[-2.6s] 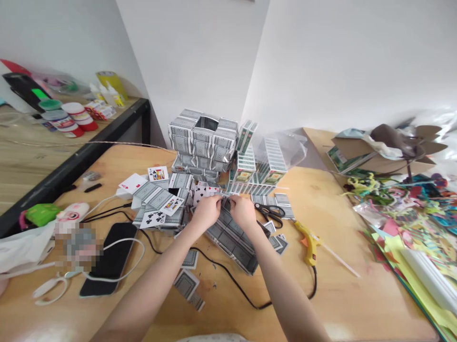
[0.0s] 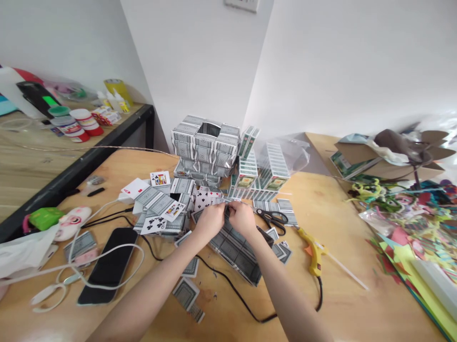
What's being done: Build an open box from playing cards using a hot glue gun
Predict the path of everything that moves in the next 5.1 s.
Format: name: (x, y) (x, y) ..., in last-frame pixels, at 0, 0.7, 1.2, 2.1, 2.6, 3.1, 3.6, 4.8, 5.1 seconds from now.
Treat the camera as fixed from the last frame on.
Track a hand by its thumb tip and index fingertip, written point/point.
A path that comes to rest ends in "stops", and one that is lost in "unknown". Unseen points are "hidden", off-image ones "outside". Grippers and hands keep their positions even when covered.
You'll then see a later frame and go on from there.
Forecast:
open gray playing-card box: (238, 246) (237, 247) (237, 247) (237, 247) (239, 245) (227, 243) stops
left hand: (223, 210)/(225, 210) (223, 211)/(226, 210) (223, 210)/(226, 210) (224, 209)/(226, 208) (207, 223)/(209, 228) (223, 212)/(224, 199) (229, 207)/(235, 200) (229, 205)/(232, 203) (229, 206)/(232, 203)
right hand: (232, 209)/(227, 210) (232, 212)/(226, 210) (232, 210)/(226, 208) (233, 209)/(227, 209) (249, 222)/(243, 222) (267, 230)/(270, 242) (242, 207)/(238, 204) (311, 250)/(324, 263) (307, 241)/(322, 255)

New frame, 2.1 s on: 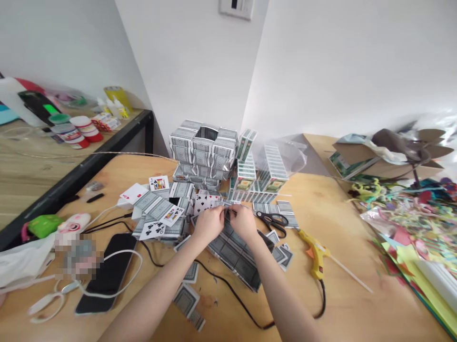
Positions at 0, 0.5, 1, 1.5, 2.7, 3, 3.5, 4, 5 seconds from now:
yellow hot glue gun: (315, 251) (315, 251) (315, 251) (315, 251) (315, 248) (314, 243) (327, 241) (257, 210) (245, 212)
open gray playing-card box: (237, 251) (239, 249) (227, 247) (227, 247) (227, 248) (228, 249) (228, 249) (227, 252) (226, 256)
left hand: (223, 212)/(225, 211) (206, 227)/(209, 232) (223, 216)/(224, 202) (228, 211)/(234, 203) (228, 209)/(231, 206) (228, 209)/(231, 207) (229, 209)/(231, 207) (227, 217)/(231, 211) (228, 219)/(229, 220)
right hand: (232, 212)/(226, 213) (248, 225)/(243, 225) (267, 233)/(270, 245) (241, 210)/(238, 207) (312, 252)/(326, 265) (308, 243)/(324, 257) (310, 238)/(313, 240) (257, 217)/(256, 216) (244, 220)/(249, 215)

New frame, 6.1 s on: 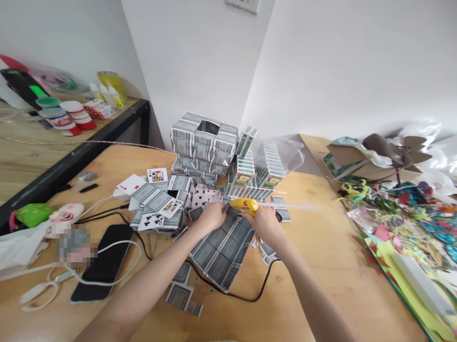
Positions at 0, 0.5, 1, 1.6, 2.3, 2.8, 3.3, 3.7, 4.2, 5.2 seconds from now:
yellow hot glue gun: (245, 205) (251, 204) (276, 222) (307, 244) stops
left hand: (224, 213)/(224, 215) (224, 212)/(224, 215) (224, 212)/(222, 215) (223, 210)/(224, 213) (222, 207)/(226, 206) (223, 208)/(226, 209) stops

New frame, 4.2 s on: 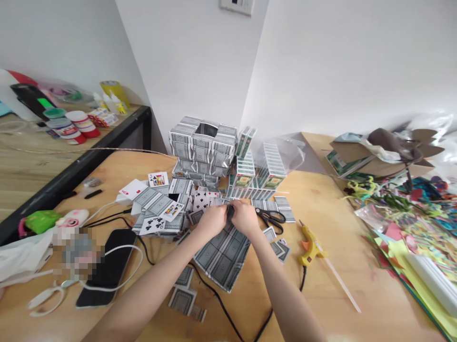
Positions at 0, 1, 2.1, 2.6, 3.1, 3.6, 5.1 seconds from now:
yellow hot glue gun: (311, 245) (311, 245) (311, 245) (311, 245) (311, 242) (314, 242) (290, 222)
left hand: (225, 211)/(227, 213) (225, 211)/(227, 213) (225, 209)/(226, 212) (222, 210)/(228, 199) (221, 211)/(228, 202) (222, 209)/(226, 204) (219, 209)/(223, 207)
right hand: (236, 212)/(230, 206) (235, 212)/(229, 206) (236, 212)/(229, 205) (263, 209)/(259, 204) (307, 245)/(307, 255) (308, 244)/(309, 258) (284, 234)/(279, 232)

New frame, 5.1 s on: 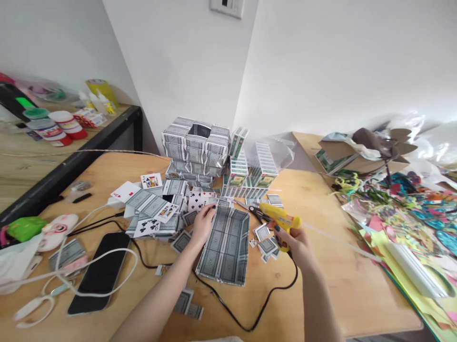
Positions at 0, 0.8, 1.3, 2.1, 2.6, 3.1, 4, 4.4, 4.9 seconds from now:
yellow hot glue gun: (281, 219) (250, 213) (251, 213) (273, 206) (308, 231) (304, 233) stops
left hand: (214, 209)/(218, 206) (214, 210)/(218, 206) (214, 210)/(218, 206) (214, 210)/(218, 206) (213, 211)/(217, 207) (215, 208)/(220, 204) (224, 206)/(229, 206) stops
right hand: (276, 230)/(272, 228) (249, 217)/(254, 224) (249, 217)/(253, 224) (269, 210)/(266, 219) (302, 232)/(300, 231) (300, 233)/(304, 243) (239, 208)/(236, 211) (238, 208)/(237, 211) (236, 214)/(234, 211)

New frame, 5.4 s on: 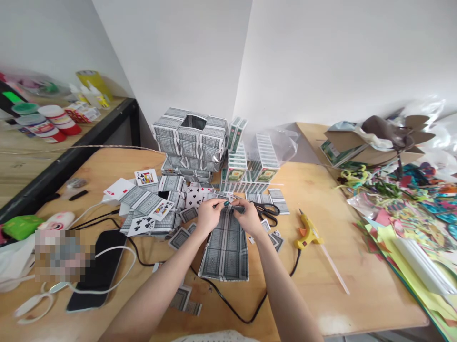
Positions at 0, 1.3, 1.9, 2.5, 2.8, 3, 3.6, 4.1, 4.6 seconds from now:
right hand: (237, 212)/(231, 207) (233, 206)/(231, 209) (235, 207)/(232, 209) (236, 207)/(233, 210) (234, 207)/(232, 208) (234, 208)/(232, 208) (234, 210)/(232, 207) (237, 211)/(234, 204) (247, 213)/(243, 217)

